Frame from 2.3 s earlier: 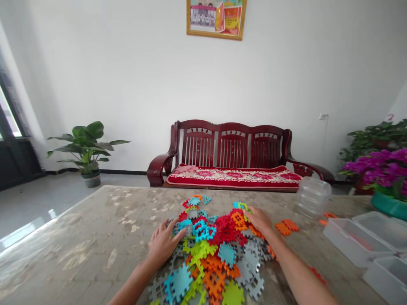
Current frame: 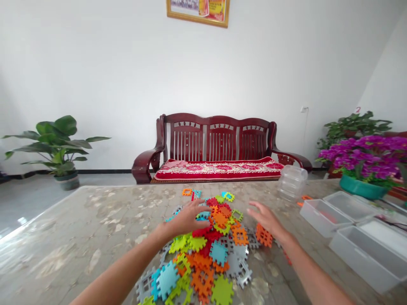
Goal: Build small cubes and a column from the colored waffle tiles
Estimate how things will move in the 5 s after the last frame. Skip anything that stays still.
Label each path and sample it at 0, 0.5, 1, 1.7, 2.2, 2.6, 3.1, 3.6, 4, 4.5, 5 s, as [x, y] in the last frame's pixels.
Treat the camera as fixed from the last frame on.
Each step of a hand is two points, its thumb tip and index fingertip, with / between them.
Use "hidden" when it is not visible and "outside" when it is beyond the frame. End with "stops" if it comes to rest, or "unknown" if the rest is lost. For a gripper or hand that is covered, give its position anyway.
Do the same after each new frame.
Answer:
pile of colored waffle tiles: [205, 244] [205, 239] [201, 233] [198, 235] [193, 230] [193, 239] [190, 232] [184, 228] [180, 229] [171, 233] [160, 233]
left hand: [207, 225]/[212, 212] outside/[216, 255] [203, 258]/[204, 254] outside/[207, 288] [183, 267]/[186, 270] [189, 226]/[191, 224] [235, 303]/[234, 269] [188, 282]/[194, 265] [169, 268]/[177, 262] [235, 280]/[236, 252] [197, 289]/[206, 263]
right hand: [248, 211]/[246, 203] [259, 240]/[254, 222] [238, 221]/[236, 207] [240, 259]/[234, 220] [228, 232]/[222, 221] [227, 214]/[223, 208] [270, 233]/[270, 223] [227, 222]/[225, 215] [218, 216]/[213, 211] [219, 200]/[216, 197] [202, 211]/[201, 206]

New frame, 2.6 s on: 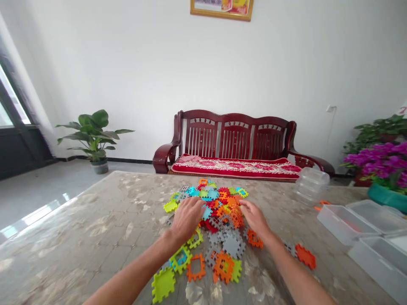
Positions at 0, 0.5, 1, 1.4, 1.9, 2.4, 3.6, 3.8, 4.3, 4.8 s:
pile of colored waffle tiles: [209, 225] [205, 219] [201, 215] [197, 214] [188, 218] [180, 216] [185, 216] [180, 219] [168, 225] [162, 223]
left hand: [207, 212]/[208, 211] [246, 283]/[246, 256] [205, 259]/[210, 246] [190, 244]/[195, 241] [247, 265]/[248, 242] [213, 265]/[220, 246] [214, 188]/[212, 184] [208, 190]/[206, 185] [185, 194]/[185, 188] [227, 191]/[225, 184]
right hand: [241, 207]/[237, 202] [282, 231]/[282, 222] [240, 215]/[238, 209] [232, 208]/[227, 203] [233, 195]/[229, 191] [216, 202]/[215, 198] [239, 203]/[234, 202] [239, 203]/[234, 203] [240, 203]/[235, 203] [252, 200]/[246, 199]

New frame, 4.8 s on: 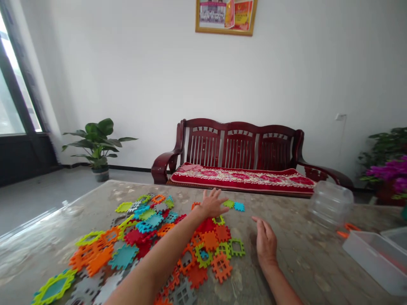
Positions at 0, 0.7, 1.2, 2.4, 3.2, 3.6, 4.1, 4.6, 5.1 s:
pile of colored waffle tiles: [149, 247] [152, 253] [138, 260] [121, 279] [129, 248] [122, 244] [119, 248] [105, 263] [114, 251]
left hand: [228, 208]/[227, 199] [215, 211]/[212, 203] [197, 212]/[197, 208] outside/[139, 266] outside/[72, 270] [97, 280]/[103, 249] [148, 304]/[160, 261] [209, 293]/[214, 253] [212, 244]/[208, 235]
right hand: [259, 221]/[252, 219] [257, 221]/[249, 220] [259, 221]/[252, 220] [213, 259]/[215, 225] [174, 282]/[181, 233] [168, 261]/[177, 226] [192, 228]/[195, 217] [232, 223]/[227, 219] [243, 224]/[235, 225]

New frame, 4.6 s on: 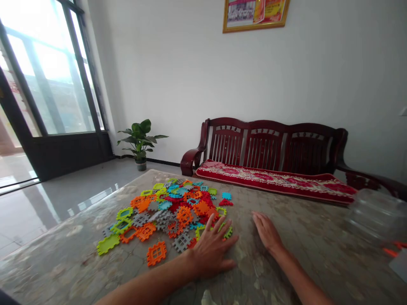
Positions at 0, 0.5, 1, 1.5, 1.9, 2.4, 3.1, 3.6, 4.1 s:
pile of colored waffle tiles: [172, 216] [172, 213] [172, 211] [190, 209] stops
left hand: [233, 266]/[238, 237] [235, 230]/[231, 223] [237, 207]/[230, 197] [249, 224]/[244, 211] [241, 226]/[237, 213] [241, 234]/[240, 221] stops
right hand: [254, 216]/[249, 213] [265, 218]/[258, 219] [269, 217]/[260, 219] [271, 218]/[261, 219] [274, 220]/[263, 221] [275, 221]/[264, 221] stops

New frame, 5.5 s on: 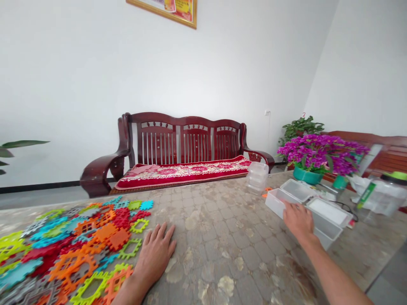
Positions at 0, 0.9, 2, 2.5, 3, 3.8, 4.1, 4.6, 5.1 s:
pile of colored waffle tiles: [73, 247] [25, 286] [83, 272] [77, 274] [97, 267] [132, 249] [145, 242] [156, 235] [153, 241]
left hand: [171, 241]/[174, 227] [141, 219]/[139, 207] [57, 236]/[64, 228] outside [6, 296]/[16, 282] [110, 266]/[110, 254] [143, 253]/[139, 242] [149, 251]/[147, 232] outside
right hand: [288, 209]/[284, 202] [220, 214]/[218, 211] [218, 216]/[217, 213] [189, 232]/[187, 219] [171, 251]/[167, 235] [171, 266]/[164, 252] [185, 243]/[179, 237] [168, 263]/[165, 243] [173, 252]/[169, 240]

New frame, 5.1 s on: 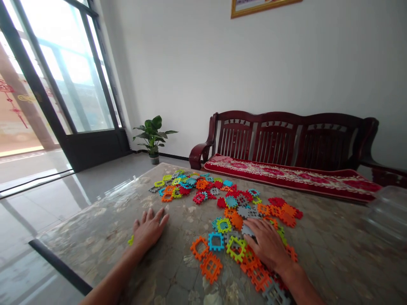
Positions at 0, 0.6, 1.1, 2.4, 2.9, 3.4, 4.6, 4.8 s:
pile of colored waffle tiles: [229, 216] [237, 211] [228, 206] hidden [231, 213] [235, 217] [236, 225] [237, 224]
left hand: [168, 217]/[163, 210] [241, 222]/[238, 210] [220, 177]/[216, 173] unknown
right hand: [246, 234]/[243, 223] [267, 219]/[264, 219] [279, 218]/[276, 217] [300, 215]/[295, 212] [314, 218]/[308, 216] [307, 218]/[303, 214] [268, 238]/[265, 220] [271, 266]/[264, 228]

